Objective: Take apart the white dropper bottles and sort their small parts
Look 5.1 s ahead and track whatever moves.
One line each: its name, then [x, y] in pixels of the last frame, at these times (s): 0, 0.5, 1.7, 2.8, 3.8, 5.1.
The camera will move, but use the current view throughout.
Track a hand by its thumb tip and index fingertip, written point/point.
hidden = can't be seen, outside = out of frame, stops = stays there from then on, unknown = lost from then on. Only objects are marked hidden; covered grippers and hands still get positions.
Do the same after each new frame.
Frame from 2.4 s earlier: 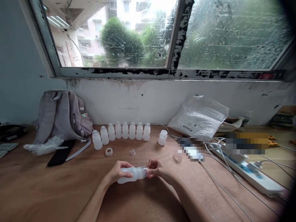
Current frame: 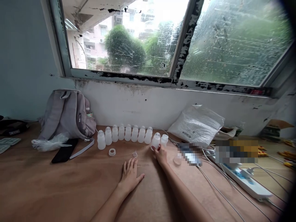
white screw collar ring: [112, 152] [112, 152] hidden [133, 160] stops
clear silicone nipple: [135, 154] [135, 154] [135, 154] [144, 157] [135, 161] [133, 159]
left hand: [143, 174]/[138, 160] [143, 174]/[138, 161] [123, 159]/[123, 153] [132, 157]/[133, 156] [134, 158]/[136, 155] [135, 164]/[136, 158]
right hand: [154, 146]/[156, 145] [154, 144]/[156, 144] [142, 157]/[141, 152] [145, 159]/[143, 154] [139, 160]/[137, 156] [137, 163]/[136, 162]

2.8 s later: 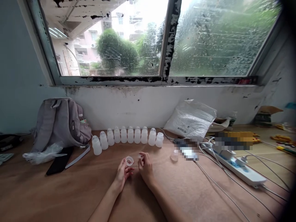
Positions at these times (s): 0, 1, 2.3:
clear silicone nipple: [141, 158] [131, 162] [130, 161]
left hand: [127, 159]/[129, 158] [129, 160]/[131, 156] [131, 166]/[132, 160]
right hand: [141, 159]/[139, 154] [134, 161]/[133, 158] [133, 165]/[132, 163]

